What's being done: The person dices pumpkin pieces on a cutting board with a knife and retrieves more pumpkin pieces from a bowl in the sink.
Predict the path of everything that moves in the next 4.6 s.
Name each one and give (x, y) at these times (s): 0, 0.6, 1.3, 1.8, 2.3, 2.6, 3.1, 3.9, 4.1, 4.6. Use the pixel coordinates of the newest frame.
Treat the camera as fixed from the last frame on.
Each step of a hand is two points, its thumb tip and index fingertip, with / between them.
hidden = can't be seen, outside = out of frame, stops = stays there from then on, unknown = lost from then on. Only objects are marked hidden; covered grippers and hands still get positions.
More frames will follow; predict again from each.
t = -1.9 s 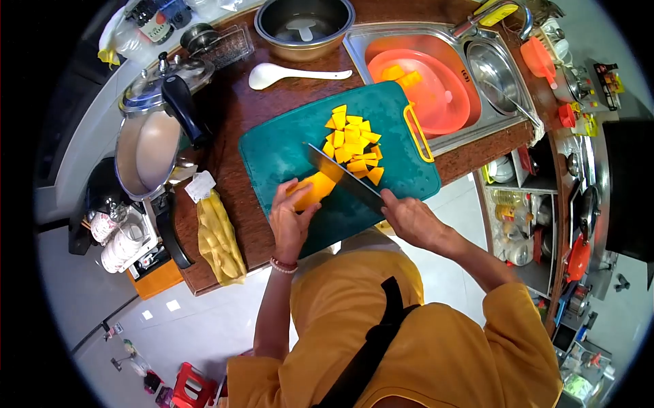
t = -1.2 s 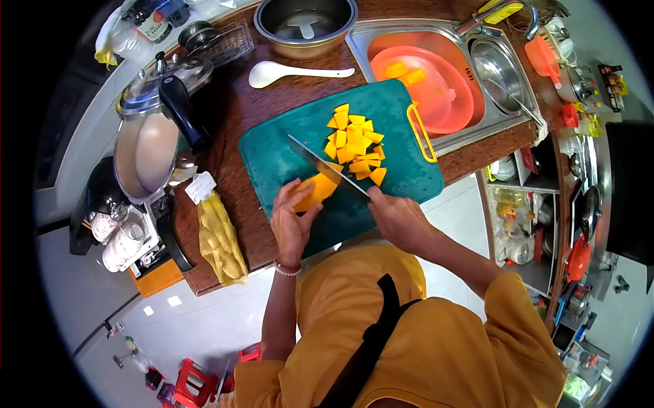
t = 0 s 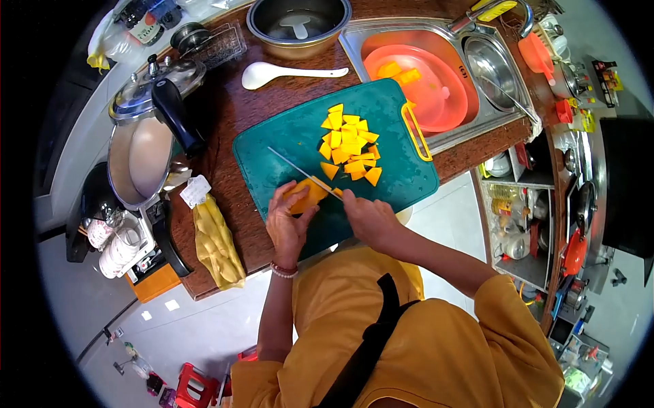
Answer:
steel cleaver with dark handle: (309, 175) (308, 174) (325, 172) (324, 173) (290, 147) (311, 154) (300, 163) (314, 173) (305, 177) (269, 147)
right hand: (351, 212)/(349, 200) (344, 209)/(341, 199) (365, 207)/(366, 195) (369, 213)/(366, 200) (325, 181)/(330, 171) (351, 187)/(355, 177) (344, 201)/(343, 191) (354, 205)/(359, 197) (353, 211)/(351, 202) (309, 179)/(311, 169)

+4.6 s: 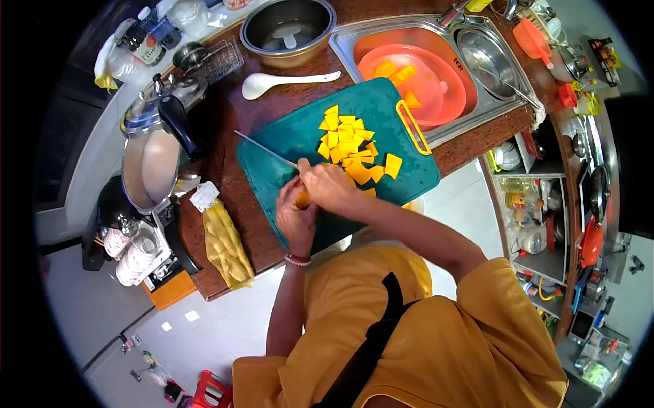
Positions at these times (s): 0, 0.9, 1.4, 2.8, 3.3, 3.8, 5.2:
steel cleaver with dark handle: (269, 151) (286, 166) (307, 125) (325, 177) (319, 182) (276, 166) (264, 164)
right hand: (308, 178)/(310, 169) (324, 197)/(324, 188) (339, 152)/(341, 145) (367, 208)/(369, 201) (366, 217)/(363, 206) (317, 193)/(316, 184) (305, 187)/(304, 176)

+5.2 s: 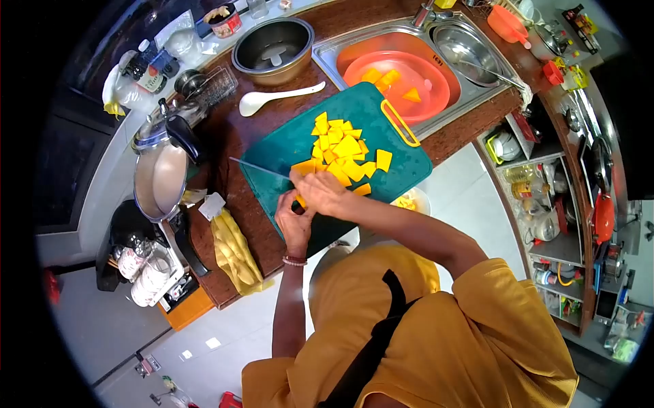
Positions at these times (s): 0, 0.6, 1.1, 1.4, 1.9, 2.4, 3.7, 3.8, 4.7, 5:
steel cleaver with dark handle: (263, 169) (308, 172) (304, 177) (291, 184) (287, 158) (289, 188) (312, 151) (307, 155) (276, 185) (291, 153)
long peeled pumpkin wedge: (301, 200) (310, 195) (307, 193) (308, 195) (307, 192) (307, 191) (317, 179) (317, 182) (303, 197) (302, 193)
right hand: (302, 187)/(300, 177) (350, 194)/(353, 188) (351, 199)/(352, 194) (333, 201)/(332, 197) (326, 177)/(329, 170) (339, 206)/(336, 199) (332, 169)/(334, 170) (329, 172)/(330, 167) (312, 208)/(326, 199) (325, 176)/(336, 176)

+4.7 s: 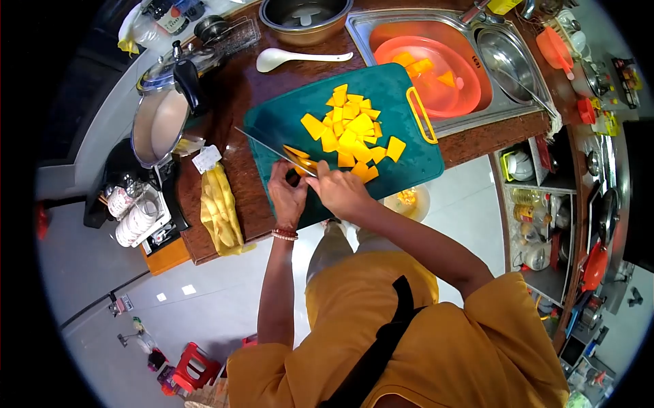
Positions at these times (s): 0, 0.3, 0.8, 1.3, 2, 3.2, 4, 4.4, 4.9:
steel cleaver with dark handle: (276, 151) (299, 120) (301, 159) (299, 157) (331, 141) (273, 134) (301, 156) (283, 147) (309, 118)
left hand: (306, 174)/(296, 167) (311, 172)/(296, 162) (306, 174)/(293, 163) (307, 173)/(294, 162) (312, 176)/(295, 145) (303, 174)/(293, 159) (305, 173)/(294, 161) (305, 170)/(294, 159) (310, 164)/(300, 150)
right hand: (309, 182)/(326, 176) (330, 152)/(342, 154) (338, 194)/(357, 189) (338, 191)/(356, 189) (365, 184)/(374, 187) (301, 166)/(318, 164) (332, 193)/(351, 195) (311, 184)/(331, 182) (339, 157)/(354, 156)

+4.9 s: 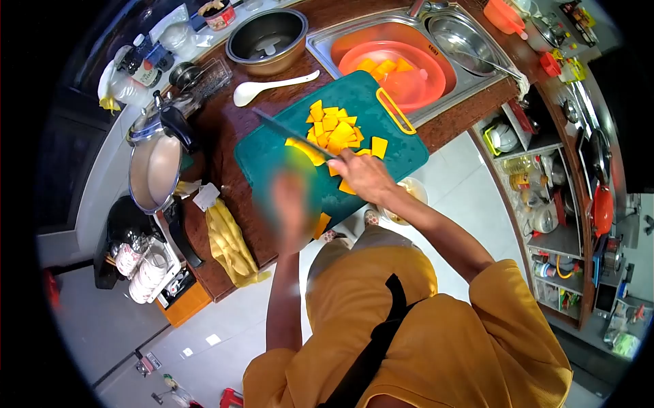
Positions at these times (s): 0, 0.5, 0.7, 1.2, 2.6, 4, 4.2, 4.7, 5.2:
steel cleaver with dark handle: (293, 136) (325, 142) (314, 151) (336, 183) (465, 127) (465, 116) (456, 111) (490, 120) (483, 136)
thick peeled pumpkin chunk: (367, 66) (367, 66) (367, 66) (367, 66) (367, 66) (366, 55) (389, 85) (389, 85) (392, 98)
left hand: (304, 179)/(292, 168) (294, 166)/(298, 153) (337, 171)/(352, 159) (307, 141)/(315, 133) (375, 60)/(372, 56) (375, 38)/(369, 33) (343, 43)/(343, 51) (382, 63)/(380, 65) (387, 103)/(394, 89)
right hand: (329, 163)/(342, 161) (366, 179)/(377, 166) (359, 185)/(368, 171) (368, 214)/(380, 202) (476, 162)/(472, 166) (478, 154)/(472, 158) (468, 157)/(460, 162) (484, 163)/(477, 165) (482, 160)/(477, 164)

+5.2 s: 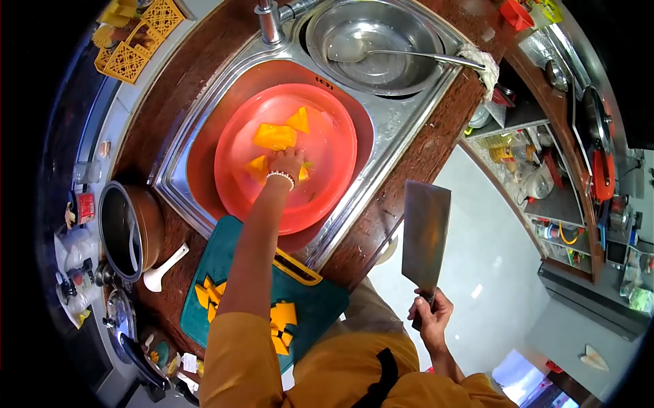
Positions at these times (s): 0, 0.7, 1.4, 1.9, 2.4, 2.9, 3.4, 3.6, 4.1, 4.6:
steel cleaver with dark handle: (425, 238) (382, 246) (246, 367) (241, 377) (234, 364) (200, 350) (222, 368) (217, 361) (204, 341) (219, 362)
thick peeled pumpkin chunk: (300, 169) (240, 178) (245, 367) (243, 364) (241, 360) (240, 362) (241, 361) (241, 361) (241, 363) (239, 356)
left hand: (296, 182)/(299, 155) (244, 157)/(248, 154) (254, 372)/(228, 364) (253, 370)/(235, 367) (250, 368)/(232, 363) (250, 367)/(232, 363) (251, 366)/(233, 363) (251, 367)/(233, 363) (249, 367)/(233, 364) (248, 360)/(231, 357)
right hand: (418, 297)/(415, 293) (395, 310)/(390, 307) (289, 386)/(288, 380) (279, 391)/(280, 387) (272, 380)/(271, 376) (229, 358)/(230, 350) (258, 379)/(257, 373) (251, 374)/(253, 368) (234, 351)/(234, 342) (256, 375)/(259, 370)

